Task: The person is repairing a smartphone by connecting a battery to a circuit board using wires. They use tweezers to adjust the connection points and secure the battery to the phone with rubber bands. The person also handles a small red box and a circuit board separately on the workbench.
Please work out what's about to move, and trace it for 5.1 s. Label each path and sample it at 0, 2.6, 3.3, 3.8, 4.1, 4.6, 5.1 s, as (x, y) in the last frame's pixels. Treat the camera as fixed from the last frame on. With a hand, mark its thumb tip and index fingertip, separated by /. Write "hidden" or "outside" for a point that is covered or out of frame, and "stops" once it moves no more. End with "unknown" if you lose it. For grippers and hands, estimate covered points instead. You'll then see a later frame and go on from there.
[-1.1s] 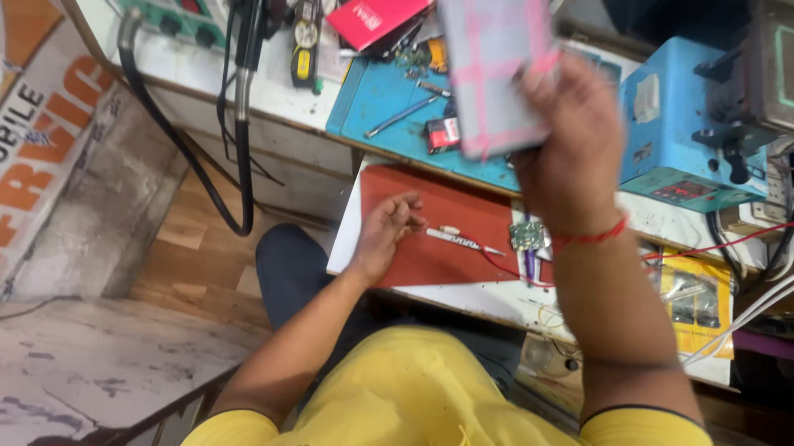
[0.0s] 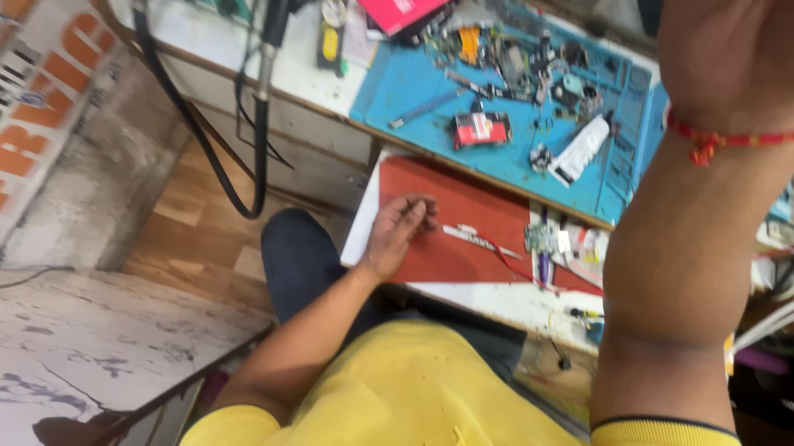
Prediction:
small green circuit board: (541, 238) (541, 238) (540, 209) (438, 235) (428, 238) (426, 223) (420, 220)
purple and teal toothbrush: (543, 266) (543, 266) (543, 266) (543, 266) (530, 260) (507, 248) (468, 228)
left hand: (418, 205)/(432, 199) (462, 248)/(446, 226) (452, 246)/(441, 226) (440, 239)/(442, 212) (423, 240)/(439, 217) (429, 237)/(432, 207) (420, 239)/(420, 201)

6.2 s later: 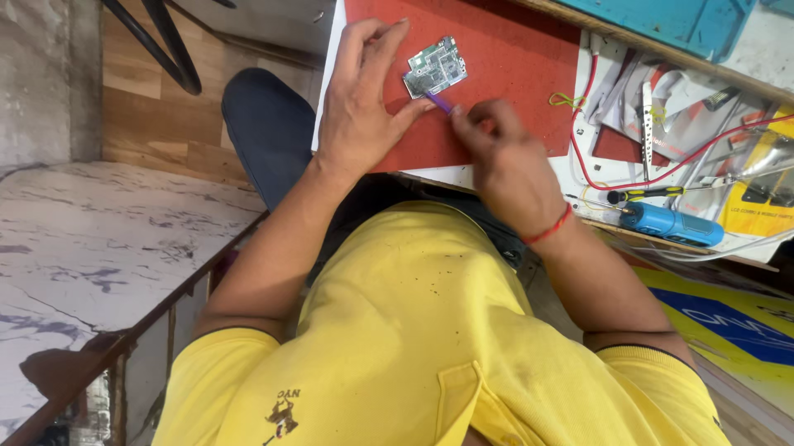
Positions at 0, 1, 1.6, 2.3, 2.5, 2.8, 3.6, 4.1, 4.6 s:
purple and teal toothbrush: (462, 119) (495, 80) (466, 118) (467, 122) (468, 112) (465, 109) (479, 93) (482, 75) (452, 109)
left hand: (427, 107)/(400, 19) (425, 100)/(400, 78) (420, 104)/(403, 79) (415, 99)/(406, 80) (418, 100)/(407, 82) (418, 99)/(401, 58) (416, 98)/(405, 67) (421, 94)/(399, 86) (414, 98)/(397, 56)
right hand: (487, 131)/(458, 95) (496, 120)/(467, 85) (494, 136)/(466, 94) (488, 140)/(462, 100) (491, 131)/(467, 88) (486, 123)/(457, 85) (492, 130)/(469, 90) (488, 110)/(463, 75) (489, 118)/(454, 87)

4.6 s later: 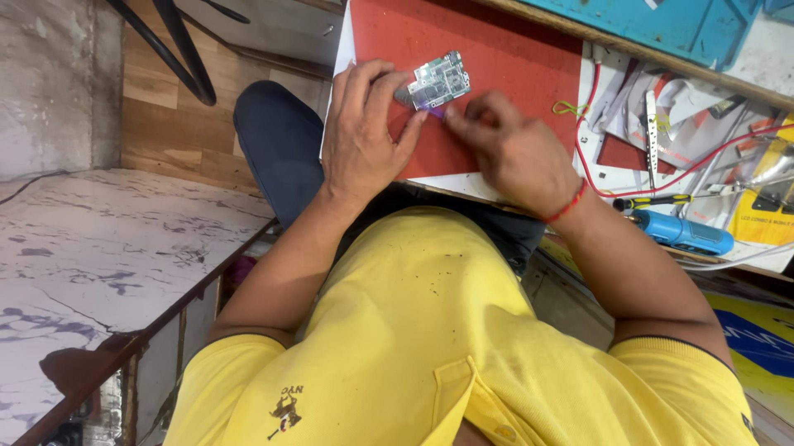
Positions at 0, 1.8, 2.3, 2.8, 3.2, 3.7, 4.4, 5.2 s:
small green circuit board: (438, 82) (422, 71) stops
purple and teal toothbrush: (457, 123) (590, 141) stops
small red and black M-seal box: hidden hidden outside (492, 43) (484, 67) (500, 85) (482, 132) (494, 136)
small crumpled putty packet: hidden hidden outside (494, 29) (477, 48) hidden hidden hidden
left hand: (420, 113)/(402, 73) (478, 18)/outside outside (489, 54)/outside (479, 73)/(491, 21) (502, 123)/(493, 57) (472, 116)/(477, 84) (495, 165)/(485, 92)

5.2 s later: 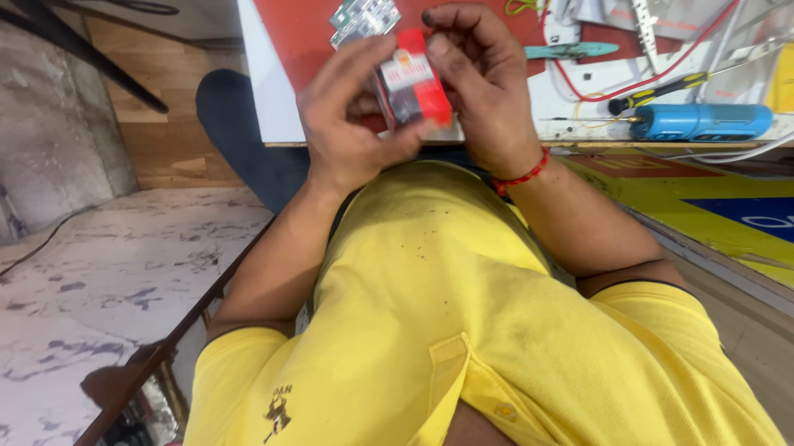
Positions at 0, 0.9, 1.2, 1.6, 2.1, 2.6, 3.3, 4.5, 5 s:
small red and black M-seal box: (411, 82) (407, 50) (459, 63) (490, 107) (428, 130) (424, 39) (490, 89) (526, 44) hidden
yellow rubber band: (521, 6) (511, 11) (508, 27) (504, 50) (517, 75) (400, 72) (475, 94) (530, 24) hidden
left hand: (429, 114)/(390, 31) (395, 71)/(395, 19) (449, 107)/(455, 16) (454, 150)/(486, 59) (394, 179)/(434, 70) (451, 80)/(370, 5) (453, 140)/(467, 47) (438, 128)/(410, 31) (428, 147)/(423, 113)
right hand: (430, 49)/(428, 18) (536, 31)/(530, 18) (540, 2)/outside (522, 50)/(527, 44) (556, 53)/(571, 24) (454, 156)/(452, 133) (482, 106)/(457, 74) (551, 69)/(547, 19) unknown

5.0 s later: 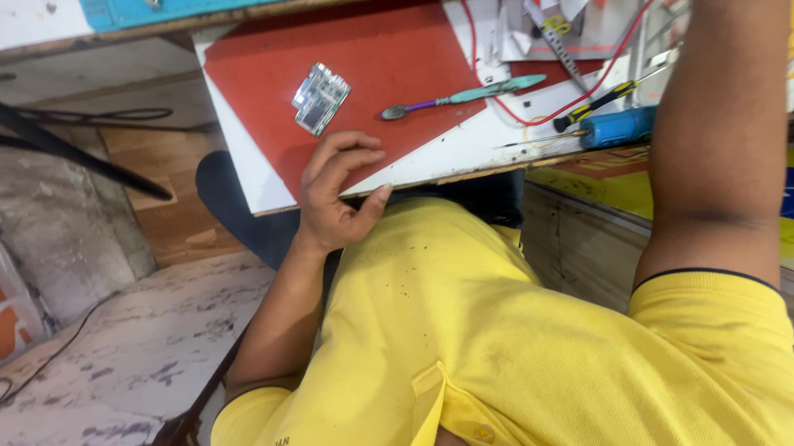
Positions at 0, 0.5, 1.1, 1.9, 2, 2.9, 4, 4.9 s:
small green circuit board: (320, 98) (320, 98) (320, 98) (319, 130) (297, 96) (310, 101) stops
purple and teal toothbrush: (463, 97) (420, 105) (376, 114) (376, 117) (348, 121) (360, 122) (327, 117) (346, 119)
left hand: (385, 186)/(374, 158) (425, 241)/(427, 212) (353, 220)/(319, 176) (315, 144)/(282, 108) (312, 139)/(281, 115) (313, 132)/(282, 114) (310, 129)/(267, 103) (309, 129)/(271, 107)

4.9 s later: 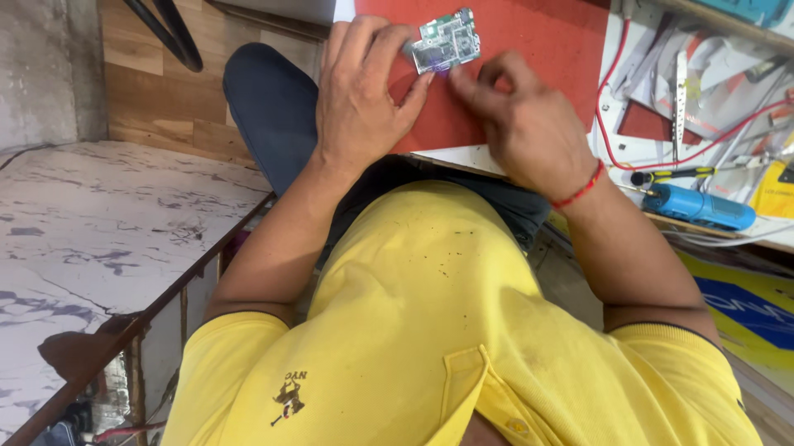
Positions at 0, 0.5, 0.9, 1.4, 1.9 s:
purple and teal toothbrush: (469, 82) (476, 88) (471, 100) (472, 74) (473, 89)
left hand: (427, 74)/(412, 32) (422, 75)/(413, 31) (408, 83)/(409, 31) (400, 74)/(400, 27) (418, 86)/(417, 27)
right hand: (504, 96)/(468, 59) (509, 103)/(473, 67) (489, 110)/(453, 65) (498, 114)/(472, 70) (503, 112)/(474, 66)

